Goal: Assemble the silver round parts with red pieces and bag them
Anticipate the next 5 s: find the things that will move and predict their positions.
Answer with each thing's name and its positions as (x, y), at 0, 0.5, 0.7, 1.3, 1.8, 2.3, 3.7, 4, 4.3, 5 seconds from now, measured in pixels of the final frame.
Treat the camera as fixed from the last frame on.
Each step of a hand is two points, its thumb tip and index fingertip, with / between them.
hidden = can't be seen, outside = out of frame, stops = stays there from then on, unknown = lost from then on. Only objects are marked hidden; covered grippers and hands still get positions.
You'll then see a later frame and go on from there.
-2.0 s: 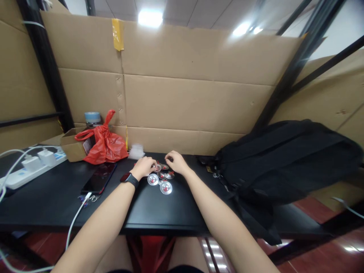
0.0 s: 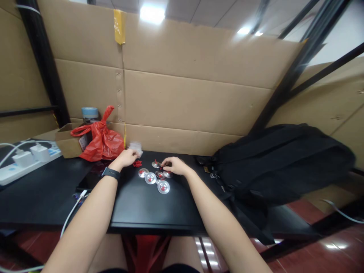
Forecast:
silver round disc: (161, 168) (157, 162) (157, 161) (159, 159) (180, 161) (178, 161) hidden hidden hidden hidden
silver round disc: (166, 174) (166, 174) (166, 174) (166, 174) (166, 174) (166, 174) (163, 156) (180, 157) (180, 161) (181, 162)
left hand: (137, 156)/(139, 157) (157, 166)/(157, 167) (157, 163)/(158, 163) (151, 159)/(151, 162) (136, 159)/(136, 160) (137, 158)/(135, 161) (144, 158)/(144, 159) (134, 160)/(135, 159) (135, 160)/(135, 160) (134, 159)/(143, 158)
right hand: (164, 168)/(162, 166) (159, 161)/(157, 161) (159, 160)/(157, 159) (161, 158)/(160, 157) (183, 156)/(181, 156) (181, 156)/(179, 158) (158, 161)/(160, 153) (176, 159)/(178, 156) (176, 163)/(178, 161) (161, 165)/(153, 165)

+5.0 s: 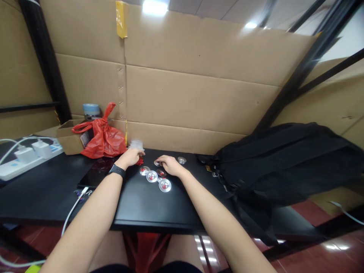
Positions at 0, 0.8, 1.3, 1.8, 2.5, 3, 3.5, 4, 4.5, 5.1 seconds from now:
silver round disc: (158, 162) (159, 158) (158, 154) (160, 153) (182, 159) (181, 160) (182, 160) (182, 160) hidden hidden
silver round disc: (144, 171) (144, 171) (144, 171) (144, 171) (144, 171) (145, 170) (157, 160) (159, 152) (174, 150) (182, 158)
left hand: (136, 157)/(145, 156) (145, 157)/(148, 157) (156, 156)/(156, 155) (151, 153)/(150, 154) (137, 158)/(137, 159) (141, 173)/(145, 170) (154, 159)/(156, 160) (155, 156)/(157, 154) (141, 151)/(141, 151) (138, 155)/(138, 156)
right hand: (163, 163)/(155, 163) (161, 159)/(157, 158) (157, 156)/(158, 154) (157, 161)/(157, 150) (182, 159)/(182, 155) (179, 163)/(178, 158) (153, 168)/(153, 159) (158, 159)/(160, 148) (169, 155)/(171, 147) (179, 161)/(179, 157)

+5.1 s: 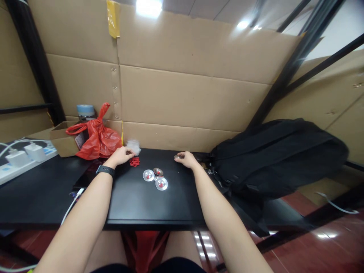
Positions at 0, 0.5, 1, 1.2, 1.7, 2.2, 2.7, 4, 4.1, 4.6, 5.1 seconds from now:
silver round disc: (158, 172) (159, 169) (160, 160) (156, 156) (163, 153) (178, 158) (177, 157) hidden hidden hidden hidden
silver round disc: (148, 175) (148, 175) (148, 175) (148, 175) (148, 175) (148, 175) (150, 176) (154, 153) (161, 151) (178, 157) hidden
left hand: (135, 155)/(135, 156) (146, 156)/(148, 158) (154, 157)/(155, 157) (157, 159)/(158, 158) (149, 154)/(149, 154) (137, 157)/(137, 158) (147, 176)/(147, 172) (143, 148)/(142, 149) (138, 148)/(137, 148) (136, 159)/(135, 158) (141, 154)/(140, 156)
right hand: (175, 160)/(176, 156) (158, 176)/(155, 169) (157, 155)/(161, 158) (155, 150)/(159, 156) (158, 152)/(162, 153) (176, 158)/(179, 156) (174, 157)/(174, 158) (156, 153)/(156, 151) (163, 150)/(163, 149) (182, 155)/(180, 155) (169, 166)/(167, 162)

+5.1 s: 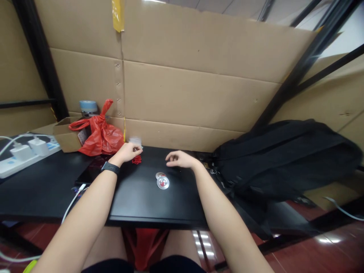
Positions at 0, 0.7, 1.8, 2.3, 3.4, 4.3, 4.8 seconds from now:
silver round disc: (163, 182) (161, 156) (180, 155) (181, 157) hidden hidden hidden
silver round disc: (160, 175) (160, 175) (160, 175) (162, 160) (179, 156) (175, 158) (175, 158)
left hand: (142, 152)/(142, 153) (160, 158)/(160, 158) (142, 150)/(141, 154) (156, 159)/(155, 161) (138, 152)/(136, 154) (159, 177)/(159, 169) (157, 185)/(155, 173)
right hand: (170, 165)/(169, 161) (158, 152)/(160, 157) (175, 157)/(176, 153) (159, 165)/(158, 159) (177, 157)/(178, 155) (175, 170)/(177, 161) (168, 182)/(171, 173)

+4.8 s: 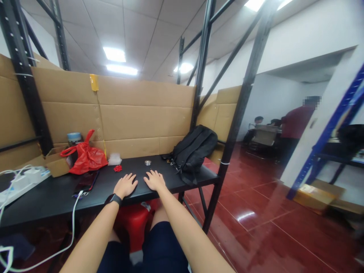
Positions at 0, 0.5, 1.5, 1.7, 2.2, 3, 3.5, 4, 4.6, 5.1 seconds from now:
left hand: (138, 181)/(136, 175) (138, 180)/(135, 174) (139, 180)/(136, 175) (138, 180)/(136, 175) (138, 180)/(136, 175) (137, 180)/(136, 176) (116, 164)/(117, 161) (121, 165)/(121, 165) (121, 165)/(121, 167) (125, 159)/(125, 160)
right hand: (145, 177)/(147, 173) (144, 177)/(147, 172) (147, 175)/(145, 171) (148, 176)/(144, 172) (160, 153)/(160, 154) (146, 172)/(144, 172) (147, 165)/(147, 162) stops

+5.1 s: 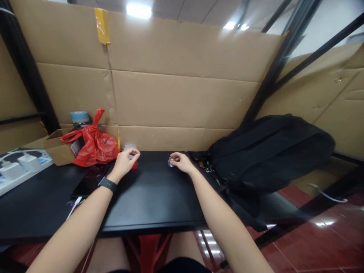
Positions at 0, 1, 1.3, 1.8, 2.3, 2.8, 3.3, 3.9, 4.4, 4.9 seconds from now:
silver round disc: (172, 161) (156, 156) stops
left hand: (139, 155)/(139, 155) (152, 161)/(153, 161) (154, 161)/(155, 160) (153, 160)/(154, 159) (153, 160)/(154, 159) (154, 160)/(155, 160) (156, 160)/(155, 161) (155, 160)/(156, 161) (157, 159)/(157, 160) (154, 160)/(154, 160)
right hand: (170, 162)/(170, 157) (155, 164)/(157, 154) (155, 165)/(157, 154) (154, 166)/(156, 155) (154, 166)/(156, 155) (157, 166)/(158, 153) stops

